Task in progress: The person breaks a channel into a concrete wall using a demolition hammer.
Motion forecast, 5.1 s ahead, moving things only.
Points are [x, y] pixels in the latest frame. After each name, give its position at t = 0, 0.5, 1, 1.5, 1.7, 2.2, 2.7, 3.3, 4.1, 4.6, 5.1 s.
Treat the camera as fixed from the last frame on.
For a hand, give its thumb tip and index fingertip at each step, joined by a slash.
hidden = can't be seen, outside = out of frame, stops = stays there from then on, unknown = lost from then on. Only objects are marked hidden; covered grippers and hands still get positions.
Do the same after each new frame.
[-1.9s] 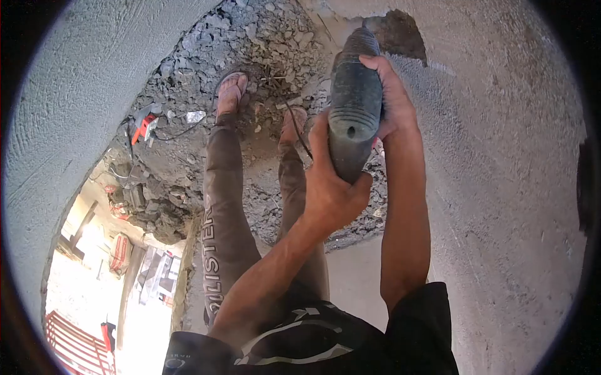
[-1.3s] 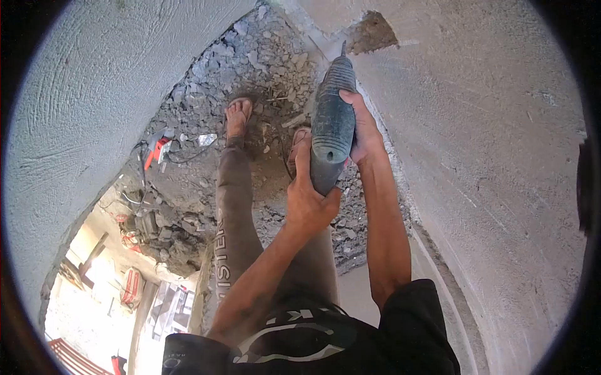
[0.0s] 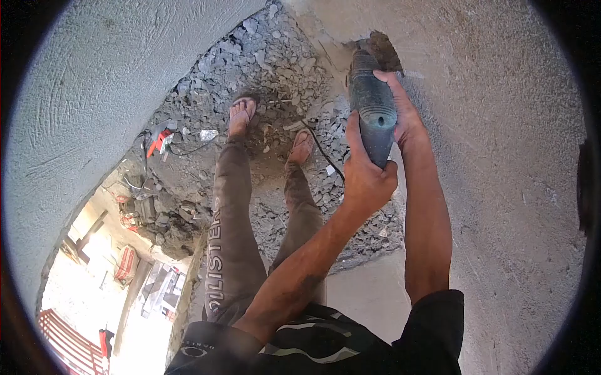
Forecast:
blue-green demolition hammer: [372, 101] [369, 88] [309, 92] [320, 128] [323, 127] [312, 67] [286, 108] [254, 62] [295, 68] [307, 87] [249, 97]
left hand: [387, 164]/[352, 116] [383, 142]/[347, 97] [301, 141]/[277, 99] [281, 203]/[275, 143] [275, 196]/[283, 137] [254, 108]/[284, 46] [228, 163]/[243, 108] [178, 115]/[190, 57] [226, 99]/[257, 39] [246, 135]/[276, 67] [186, 154]/[203, 89]
right hand: [377, 71]/[362, 78] [377, 59]/[356, 69] [329, 64]/[316, 72] [350, 104]/[324, 97] [359, 108]/[332, 94] [354, 57]/[331, 45] [312, 99]/[296, 89] [299, 52]/[280, 44] [349, 60]/[326, 52] [353, 82]/[332, 63] [294, 83]/[277, 74]

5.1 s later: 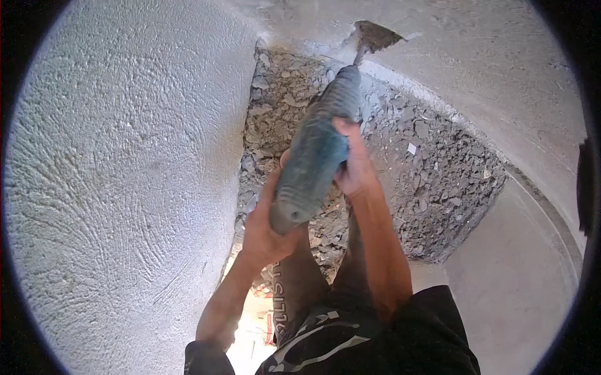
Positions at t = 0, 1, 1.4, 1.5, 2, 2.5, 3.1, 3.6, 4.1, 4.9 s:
blue-green demolition hammer: [316, 150] [301, 99] [331, 99] [334, 98] [313, 141] [303, 101] [324, 131] [294, 161] [282, 116] [325, 113]
left hand: [297, 221]/[277, 168] [283, 173]/[261, 119] [323, 175]/[293, 120] [328, 173]/[297, 119] [303, 214]/[274, 163] [294, 172]/[272, 127] [318, 197]/[286, 148] [292, 227]/[271, 196] [271, 185]/[256, 163] [319, 167]/[290, 132]
right hand: [340, 117]/[321, 116] [325, 57]/[315, 72] [346, 58]/[335, 68] [347, 58]/[336, 68] [325, 98]/[322, 109] [321, 55]/[313, 72] [335, 90]/[325, 104] [318, 119]/[303, 126] [324, 71]/[313, 81] [350, 67]/[336, 72]

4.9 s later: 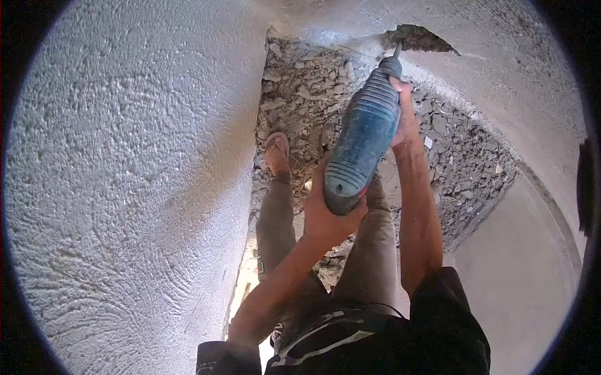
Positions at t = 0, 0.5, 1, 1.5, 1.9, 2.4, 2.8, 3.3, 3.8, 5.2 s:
blue-green demolition hammer: [366, 131] [312, 153] [354, 147] [347, 127] [349, 129] [357, 165] [373, 162] [372, 158] [371, 158] [339, 169]
left hand: [362, 196]/[329, 154] [312, 221]/[284, 186] [350, 221]/[318, 183] [365, 189]/[343, 167] [365, 187]/[342, 164] [359, 239]/[348, 220] [383, 223]/[379, 212] [383, 213]/[380, 205] [381, 211]/[379, 202] [340, 222]/[347, 208]
right hand: [394, 76]/[373, 77] [341, 93]/[331, 96] [380, 86]/[363, 90] [363, 59]/[360, 75] [362, 65]/[355, 79] [377, 117]/[382, 114] [376, 113]/[394, 109] [371, 109]/[390, 104] [369, 112]/[393, 106] [334, 123]/[358, 117]

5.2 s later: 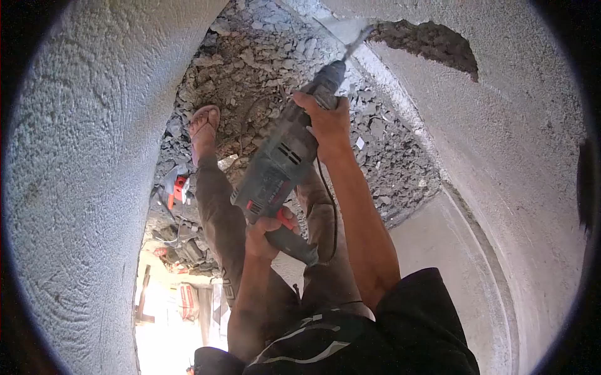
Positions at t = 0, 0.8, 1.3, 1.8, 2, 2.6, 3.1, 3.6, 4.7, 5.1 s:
blue-green demolition hammer: [284, 156] [335, 161] [327, 155] [311, 152] [316, 149] [326, 149] [319, 141] [334, 158] [423, 111] [384, 121]
left hand: [274, 224]/[283, 207] [328, 212]/[334, 209] [325, 220]/[333, 206] [300, 207]/[309, 204] [313, 205]/[317, 203] [324, 202]/[327, 200] [323, 197]/[327, 184] [339, 235]/[325, 223] [451, 187]/[407, 151] [388, 190]/[367, 164]
right hand: [297, 95]/[322, 98] [334, 109]/[365, 108] [329, 101]/[353, 102] [323, 90]/[335, 102] [329, 87]/[344, 102] [333, 88]/[360, 97] [328, 83]/[344, 88] [378, 89]/[354, 91] [425, 50]/[400, 51] [413, 74]/[379, 72]

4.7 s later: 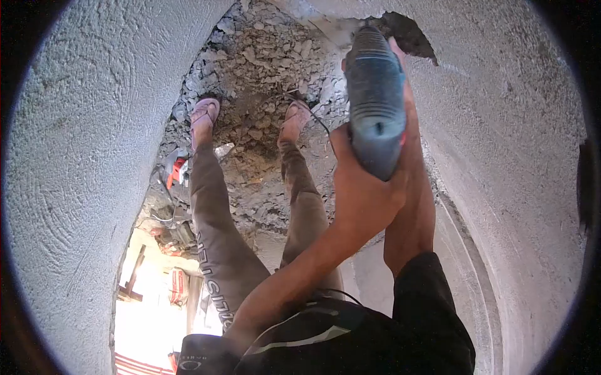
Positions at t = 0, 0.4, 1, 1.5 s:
blue-green demolition hammer: [375, 94] [342, 106] [317, 148] [359, 115]
left hand: [394, 162]/[346, 126] [342, 171]/[322, 144] [298, 226]/[271, 190] [337, 187]/[328, 125]
right hand: [388, 41]/[364, 44] [375, 64]/[345, 64] [351, 110]/[322, 105] [388, 79]/[343, 68]

